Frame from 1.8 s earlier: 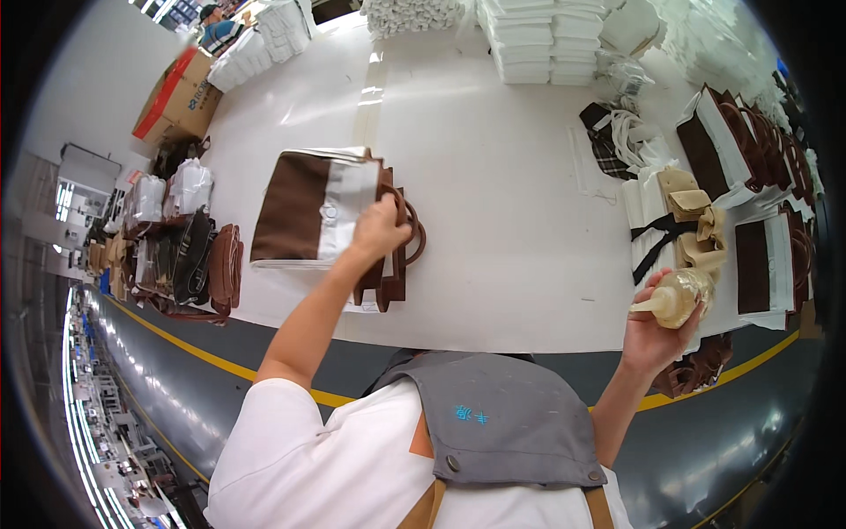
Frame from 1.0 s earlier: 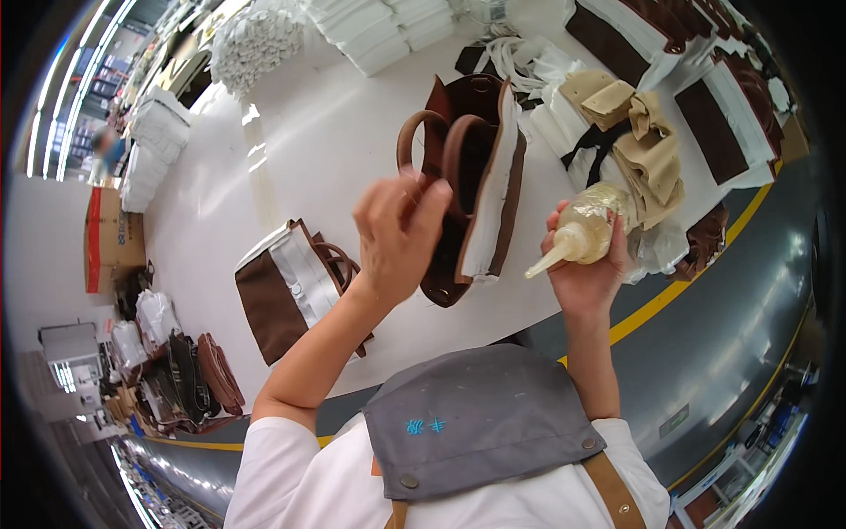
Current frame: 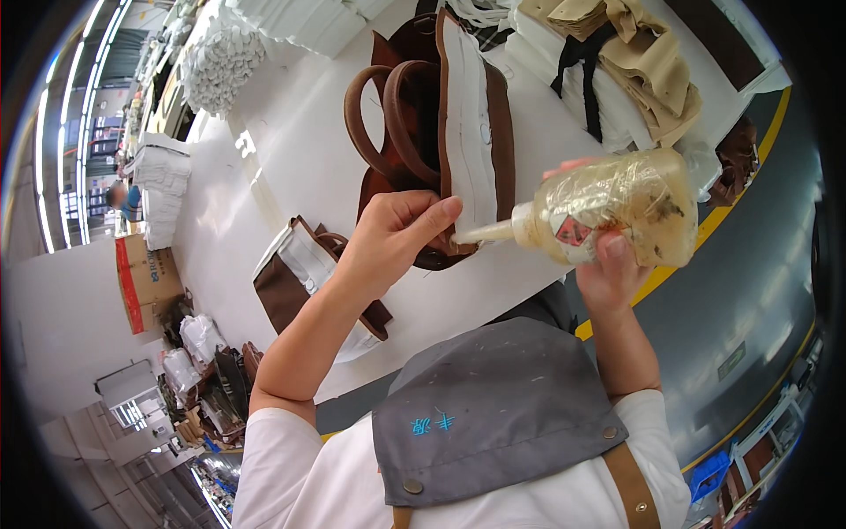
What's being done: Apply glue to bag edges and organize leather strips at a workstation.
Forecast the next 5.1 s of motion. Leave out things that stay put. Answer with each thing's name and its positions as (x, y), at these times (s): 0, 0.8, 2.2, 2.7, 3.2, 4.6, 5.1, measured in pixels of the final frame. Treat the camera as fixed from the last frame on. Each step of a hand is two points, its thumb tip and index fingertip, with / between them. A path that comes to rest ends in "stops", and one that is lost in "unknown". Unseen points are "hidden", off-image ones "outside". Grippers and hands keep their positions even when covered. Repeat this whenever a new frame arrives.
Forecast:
clear glue squeeze bottle: (608, 212) (591, 243) (620, 189) (600, 109) (574, 32) (500, 73) (497, 179)
brown and white tote bag: (443, 139) (444, 146) (434, 140) (410, 170) (410, 174) (421, 145) (419, 138)
left hand: (455, 201)/(447, 235) (431, 192)/(446, 219) (377, 174)/(415, 179) (328, 183)/(370, 168) (331, 185)/(353, 153) (373, 160)/(381, 122) (365, 147)/(376, 114)
right hand: (600, 234)/(602, 163) (576, 273)/(614, 167) (639, 197)/(634, 154) (602, 119)/(610, 50) (620, 16)/outside (504, 106)/outside (461, 246)/(451, 114)

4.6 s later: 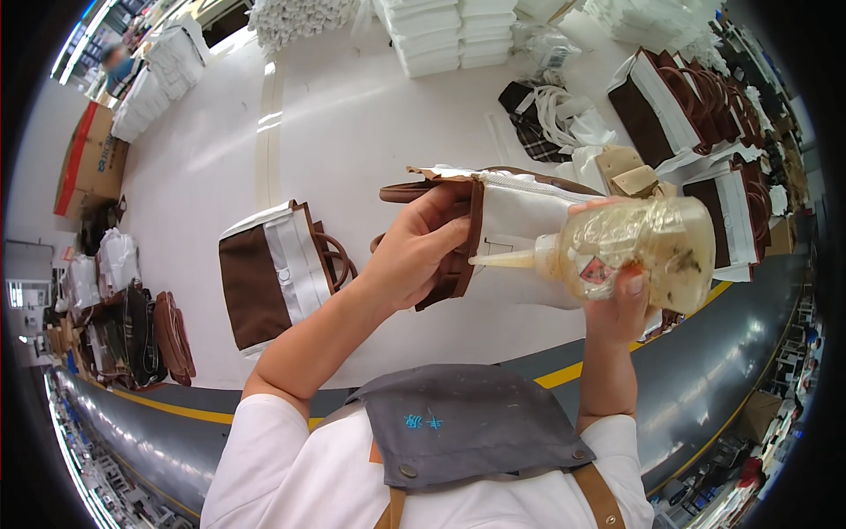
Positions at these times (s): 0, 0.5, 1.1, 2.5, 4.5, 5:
clear glue squeeze bottle: (628, 254) (597, 305) (633, 227) (651, 257) (657, 242) (659, 264)
brown and white tote bag: (509, 231) (512, 226) (508, 232) (515, 214) (521, 217) (487, 212)
left hand: (470, 220)/(481, 189) (474, 208)/(483, 181) (485, 173)/(500, 172) (485, 209)/(471, 223) (491, 229)/(477, 230) (452, 163)/(457, 161)
right hand: (635, 284)/(631, 192) (555, 332)/(583, 250) (659, 244)/(625, 186) (655, 278)/(691, 214) (667, 258)/(667, 202) (681, 269)/(657, 228)

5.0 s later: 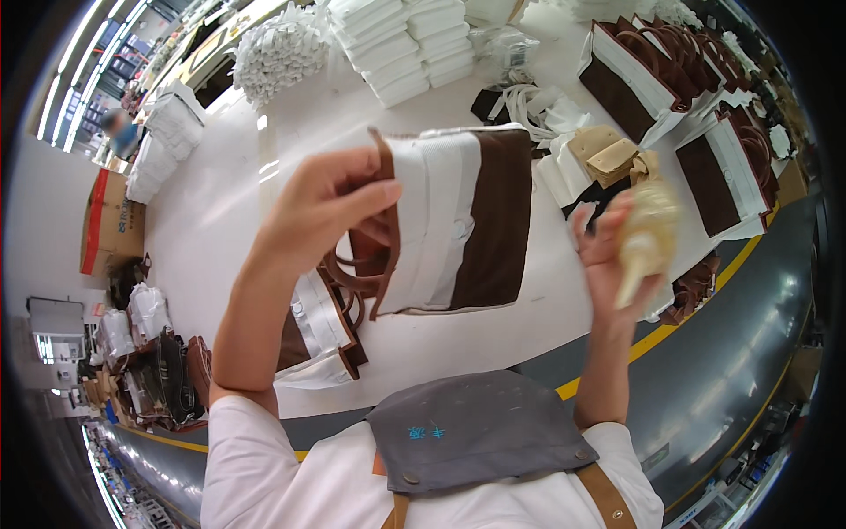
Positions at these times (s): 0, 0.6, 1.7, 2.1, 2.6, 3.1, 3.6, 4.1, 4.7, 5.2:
clear glue squeeze bottle: (648, 235) (550, 281) (597, 323) (593, 339) (588, 340) (579, 334) (600, 301) (626, 267) (628, 220) (610, 253)
brown and white tote bag: (443, 222) (460, 229) (477, 232) (480, 234) (480, 234) (474, 231) (482, 241) (481, 285) (488, 267) (487, 266)
left hand: (397, 185)/(408, 181) (445, 297)/(435, 265) (481, 287)/(467, 313) (478, 282)/(469, 306) (464, 277)/(453, 303) (449, 273)/(436, 300) (434, 255)/(459, 261) (399, 256)/(439, 249) (452, 274)/(462, 231) (446, 263)/(458, 224)
right hand: (673, 235)/(637, 198) (570, 275)/(543, 262) (595, 350)/(614, 271) (563, 365)/(616, 299) (546, 366)/(606, 302) (548, 359)/(599, 297) (627, 315)/(602, 268) (644, 286)/(625, 226) (651, 229)/(641, 177) (621, 275)/(604, 193)

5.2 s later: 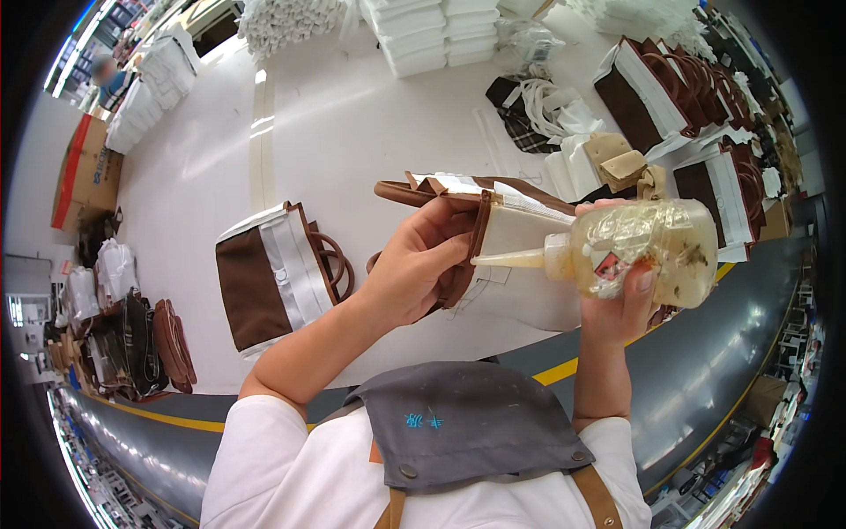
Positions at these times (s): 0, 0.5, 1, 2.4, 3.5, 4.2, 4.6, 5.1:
clear glue squeeze bottle: (634, 253) (603, 300) (617, 300) (639, 227) (639, 227) (669, 245) (629, 263) (649, 295)
brown and white tote bag: (509, 249) (518, 239) (512, 238) (504, 211) (505, 214) (483, 201) (444, 205) (507, 191)
left hand: (468, 241)/(483, 202) (480, 227)/(493, 191) (462, 212)/(469, 185) (486, 204)/(473, 219) (488, 221)/(489, 221) (445, 202)/(442, 190) (470, 132)/(472, 133) (579, 121)/(564, 134)
right hand: (647, 273)/(633, 197) (594, 344)/(629, 231) (635, 328)/(622, 230) (647, 243)/(642, 177) (640, 243)/(645, 177) (698, 264)/(679, 212) (658, 277)/(640, 236) (668, 308)/(659, 270)

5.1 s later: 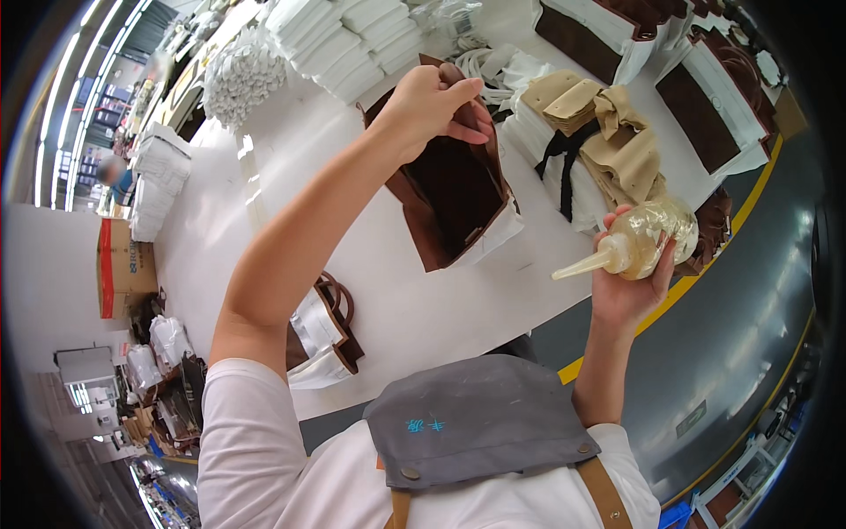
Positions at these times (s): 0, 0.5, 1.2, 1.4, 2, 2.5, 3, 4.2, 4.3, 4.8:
clear glue squeeze bottle: (648, 239) (639, 261) (414, 281) (400, 265) (405, 264) (383, 285) (377, 304) (391, 304) (393, 296) (376, 209)
brown and white tote bag: (449, 179) (466, 154) stops
brown and white tote bag: (317, 333) (317, 333) (289, 295) (285, 298) (288, 290) (289, 292) (287, 290) (287, 286) (286, 285) (303, 311)
left hand: (482, 79)/(480, 98) (334, 220)/(323, 219) (244, 301)/(250, 305) (278, 320)/(263, 313) (314, 317)/(324, 336) (311, 319)/(322, 339) (305, 319)/(316, 340) (294, 318)/(307, 332) (289, 317)/(306, 325) (247, 320)/(266, 298)
right hand: (676, 249)/(652, 206) (674, 269)/(639, 221) (441, 270)/(399, 248) (423, 249)/(382, 244) (417, 261)/(402, 229) (374, 304)/(374, 253) (365, 326)/(384, 241) (383, 323)/(391, 261) (378, 321)/(383, 273) (389, 211)/(368, 165)

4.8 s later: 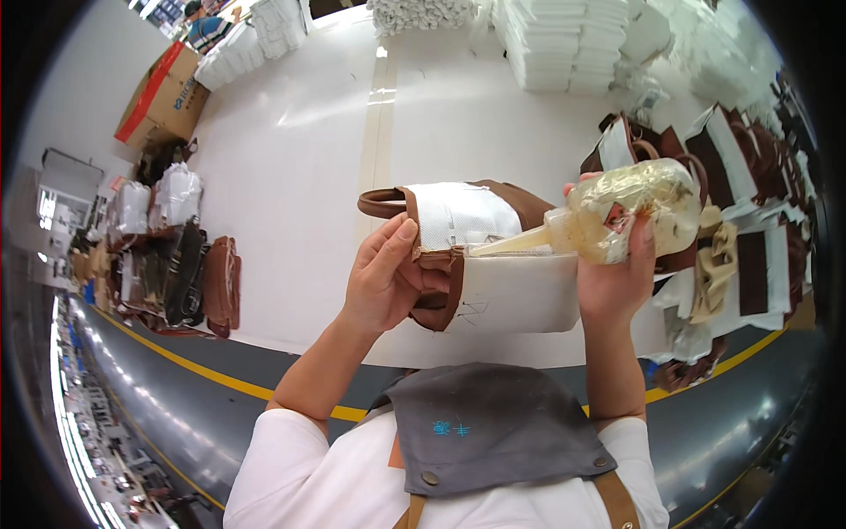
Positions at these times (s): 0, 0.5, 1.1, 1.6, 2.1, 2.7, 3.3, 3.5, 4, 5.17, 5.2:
clear glue squeeze bottle: (625, 212) (605, 196) (608, 161) (595, 162) (589, 209) (594, 228) (585, 163) (596, 168) (604, 180) (588, 180) (588, 179)
brown and white tote bag: (482, 251) (476, 245) (483, 228) (482, 223) (485, 214) (477, 209) stops
left hand: (397, 222)/(439, 213) (405, 210)/(437, 200) (443, 238)/(451, 198) (440, 233)/(453, 194) (437, 226)/(452, 188) (424, 207)/(438, 177) (436, 238)/(449, 203) (438, 230)/(453, 195) (449, 220)/(464, 194) (462, 209)/(475, 205) (462, 209)/(475, 205)
right hand: (655, 224)/(629, 173) (617, 214)/(598, 151) (625, 168)/(609, 118) (605, 173)/(593, 119) (597, 238)/(582, 140) (609, 267)/(585, 161) (606, 164)/(580, 135) (610, 172)/(596, 138) (610, 187)/(609, 143) (574, 195)/(586, 133) (573, 194)/(586, 132)

